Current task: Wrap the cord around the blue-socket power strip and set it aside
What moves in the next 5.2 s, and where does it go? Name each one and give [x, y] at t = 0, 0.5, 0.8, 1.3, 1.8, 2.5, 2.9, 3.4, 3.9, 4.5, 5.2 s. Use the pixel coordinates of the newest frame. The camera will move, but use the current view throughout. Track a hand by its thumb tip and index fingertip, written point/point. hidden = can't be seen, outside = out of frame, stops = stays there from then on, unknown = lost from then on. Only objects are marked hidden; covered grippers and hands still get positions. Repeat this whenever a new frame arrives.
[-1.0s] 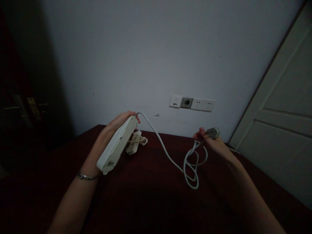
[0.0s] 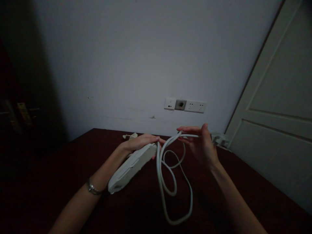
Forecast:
white power strip with blue sockets and cord: [133, 168] [132, 171] [131, 170] [129, 158] [129, 161] [97, 142] [74, 127] [98, 148] [118, 162] [131, 167] [141, 154]
left hand: [160, 139]/[167, 146] [165, 147]/[162, 153] [163, 144]/[161, 149] [148, 126]/[147, 131] [153, 131]/[152, 136] [129, 118]/[125, 120] [104, 101]/[97, 100] [133, 123]/[128, 127] [151, 134]/[145, 140] [155, 133]/[150, 136] [149, 118]/[153, 125]
right hand: [203, 124]/[183, 133] [173, 156]/[168, 143] [181, 151]/[173, 147] [181, 159]/[183, 162] [180, 138]/[177, 132] [194, 134]/[195, 136] [205, 155]/[209, 159] [199, 161]/[200, 164] [195, 161]/[196, 162] [143, 159]/[154, 172] [140, 155]/[141, 165]

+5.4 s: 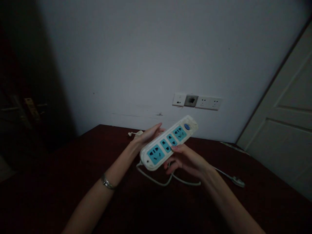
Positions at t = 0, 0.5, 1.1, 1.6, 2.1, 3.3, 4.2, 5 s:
white power strip with blue sockets and cord: [169, 142] [209, 138] [187, 166] [188, 187] [185, 192] [183, 154] [187, 142] [204, 131]
left hand: [161, 124]/[171, 135] [164, 144]/[169, 141] [168, 164]/[174, 165] [166, 143]/[168, 144] [167, 135]/[167, 135] [172, 151]/[172, 149] [169, 148]/[168, 151] [143, 141]/[146, 145]
right hand: [170, 149]/[162, 149] [207, 129]/[191, 134] [184, 173]/[175, 159] [200, 199]/[176, 182] [197, 204]/[172, 185] [185, 157]/[175, 144] [193, 148]/[186, 125] [204, 131]/[206, 118]

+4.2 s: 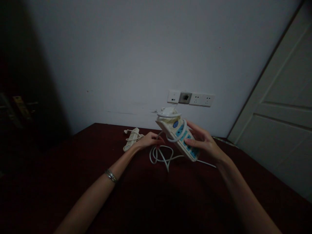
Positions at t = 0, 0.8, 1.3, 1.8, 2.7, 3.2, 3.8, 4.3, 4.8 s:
white power strip with blue sockets and cord: [179, 136] [194, 125] [174, 137] [167, 143] [174, 162] [178, 163] [181, 141] [175, 137] [171, 142]
left hand: [163, 143]/[163, 145] [138, 136]/[141, 141] [136, 147]/[144, 140] unknown
right hand: [183, 140]/[178, 120] [194, 125]/[197, 113] [175, 137]/[174, 120] [169, 147]/[165, 124] [173, 162]/[160, 153] [176, 164]/[165, 159] [183, 140]/[177, 126] [177, 136]/[174, 125] [172, 142]/[169, 126]

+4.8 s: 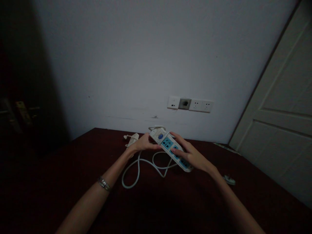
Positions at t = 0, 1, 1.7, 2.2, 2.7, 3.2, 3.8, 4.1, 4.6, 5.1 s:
white power strip with blue sockets and cord: [171, 150] [174, 149] [178, 150] [177, 152] [178, 154] [176, 154] [181, 152] [182, 153] [182, 154] [183, 155]
left hand: [161, 148]/[163, 140] [163, 142]/[158, 123] [167, 146]/[161, 131] [166, 146]/[161, 131] [161, 135]/[162, 132] [158, 130]/[159, 132] [159, 138]/[163, 132] [158, 138]/[161, 132] [157, 139]/[162, 138] [161, 144]/[163, 133]
right hand: [172, 150]/[169, 133] [174, 148]/[172, 132] [174, 146]/[173, 130] [174, 145]/[172, 131] [173, 148]/[169, 133] [171, 149]/[167, 134] [176, 144]/[173, 132] [178, 144]/[173, 132] stops

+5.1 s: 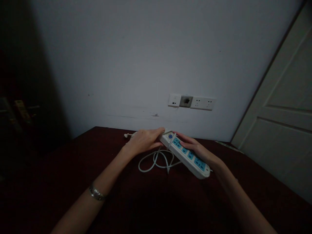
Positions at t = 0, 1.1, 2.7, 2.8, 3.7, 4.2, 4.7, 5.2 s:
white power strip with blue sockets and cord: [184, 154] [184, 152] [180, 150] [178, 150] [176, 153] [198, 144] [177, 164] [185, 178]
left hand: [161, 143]/[164, 132] [161, 138]/[164, 134] [155, 140]/[157, 133] [153, 138]/[153, 133] [163, 146]/[163, 151] [170, 155]/[166, 158] [158, 142]/[160, 143] [163, 149]/[158, 145]
right hand: [180, 143]/[173, 133] [180, 141]/[174, 131] [177, 138]/[175, 130] [175, 140]/[172, 130] [173, 144]/[168, 130] [193, 136]/[192, 126] [172, 160]/[163, 147] [179, 172]/[165, 161]

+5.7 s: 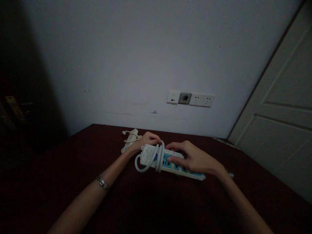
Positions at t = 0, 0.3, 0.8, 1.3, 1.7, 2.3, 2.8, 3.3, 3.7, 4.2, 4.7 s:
white power strip with blue sockets and cord: [172, 163] [176, 150] [189, 139] [187, 141] [178, 145] [178, 154] [175, 157] [181, 145] [175, 141] [178, 108] [206, 120]
left hand: [162, 142]/[159, 147] [164, 140]/[165, 148] [180, 160]/[180, 157] [167, 153]/[166, 155] [164, 151]/[164, 151] [164, 138]/[166, 139] [162, 138]/[162, 143] [160, 151]/[157, 153] [193, 174]/[196, 163] [199, 173]/[198, 170] [107, 129]/[111, 142]
right hand: [168, 160]/[164, 152] [174, 144]/[173, 137] [187, 132]/[191, 130] [183, 136]/[188, 132] [177, 146]/[178, 139] [175, 150]/[174, 145] [170, 151]/[164, 139] [179, 134]/[174, 128] [171, 130]/[168, 127] [176, 92]/[174, 96] [202, 106]/[205, 110]

